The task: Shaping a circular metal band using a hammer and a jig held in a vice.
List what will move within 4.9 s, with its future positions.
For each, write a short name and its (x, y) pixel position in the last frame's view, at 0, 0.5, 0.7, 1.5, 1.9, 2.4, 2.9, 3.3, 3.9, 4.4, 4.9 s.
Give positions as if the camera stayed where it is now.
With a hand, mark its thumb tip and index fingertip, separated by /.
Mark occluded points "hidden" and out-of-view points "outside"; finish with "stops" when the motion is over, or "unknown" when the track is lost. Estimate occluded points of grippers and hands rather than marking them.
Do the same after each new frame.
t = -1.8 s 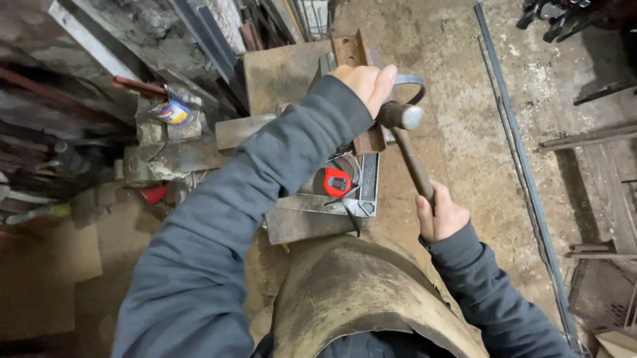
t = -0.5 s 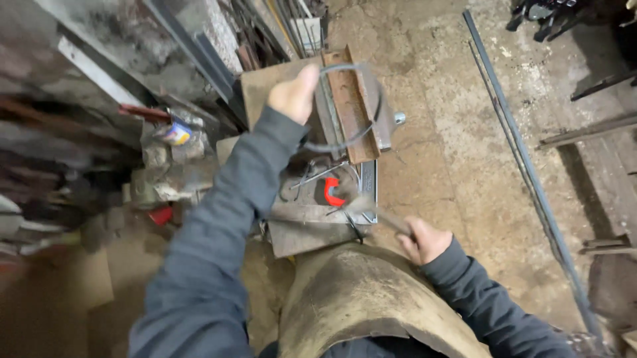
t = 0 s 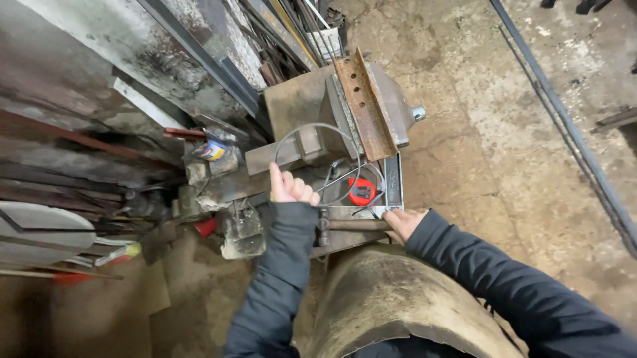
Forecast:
ball-peen hammer with wooden handle: (358, 225) (376, 235) stops
circular metal band: (317, 165) (353, 190) (365, 192) (393, 236) (395, 242) (401, 253) (402, 255) (403, 241) (402, 257) (412, 263) (410, 263)
left hand: (271, 167)/(288, 192) (310, 201)/(327, 205) (328, 210)/(336, 203) (353, 218)/(360, 204) (358, 220)/(367, 211) (366, 231)/(376, 220) (368, 232)/(378, 222) (371, 215)/(380, 211) (378, 244)/(385, 231) (400, 272)/(395, 279) (410, 280)/(397, 294)
right hand: (388, 233)/(386, 217) (400, 192)/(395, 178) (410, 188)/(402, 173) (423, 210)/(409, 199) (427, 217)/(413, 206) (438, 228)/(424, 217) (441, 234)/(426, 221) (441, 218)/(428, 208) (438, 240)/(431, 240) (416, 280)/(441, 265) (420, 287)/(456, 276)

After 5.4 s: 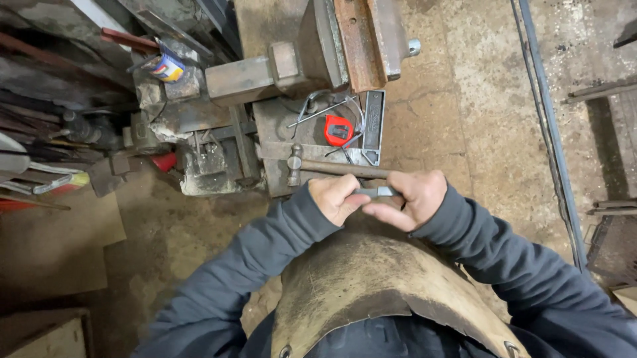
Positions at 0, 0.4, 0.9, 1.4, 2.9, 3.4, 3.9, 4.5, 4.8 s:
ball-peen hammer with wooden handle: (344, 169) (344, 169) (344, 169) (344, 169) (398, 170) (414, 88) (420, 89) (411, 86) (408, 88)
circular metal band: (376, 193) (371, 206) (369, 199) (371, 175) (390, 13) (394, 5) (397, 9) (397, 11) (392, 8)
left hand: (366, 199)/(353, 195) (364, 207)/(354, 204) (359, 197)/(348, 197) (334, 163)/(335, 147) outside/(373, 11) outside/(378, 11) outside/(380, 15) outside/(383, 15) outside/(377, 12)
right hand: (370, 212)/(399, 200) (368, 219)/(391, 215) (372, 214)/(380, 201) (402, 137)/(403, 154) (408, 188)/(413, 175) (422, 136)/(432, 123) (423, 130)/(434, 120) (416, 127)/(430, 116) (417, 126)/(431, 120)

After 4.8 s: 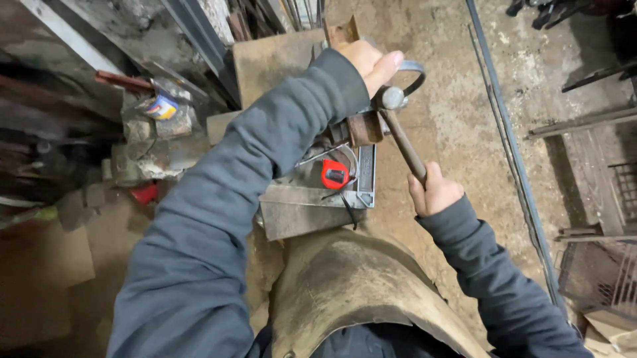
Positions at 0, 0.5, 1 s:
ball-peen hammer with wooden handle: (405, 147) (331, 221) (334, 235)
circular metal band: (391, 82) (332, 110) (334, 215)
left hand: (401, 57)/(377, 82) (284, 83)/(278, 116) (273, 214)/(291, 232)
right hand: (413, 179)/(425, 174) (359, 234)/(364, 218) (373, 211)/(361, 198)

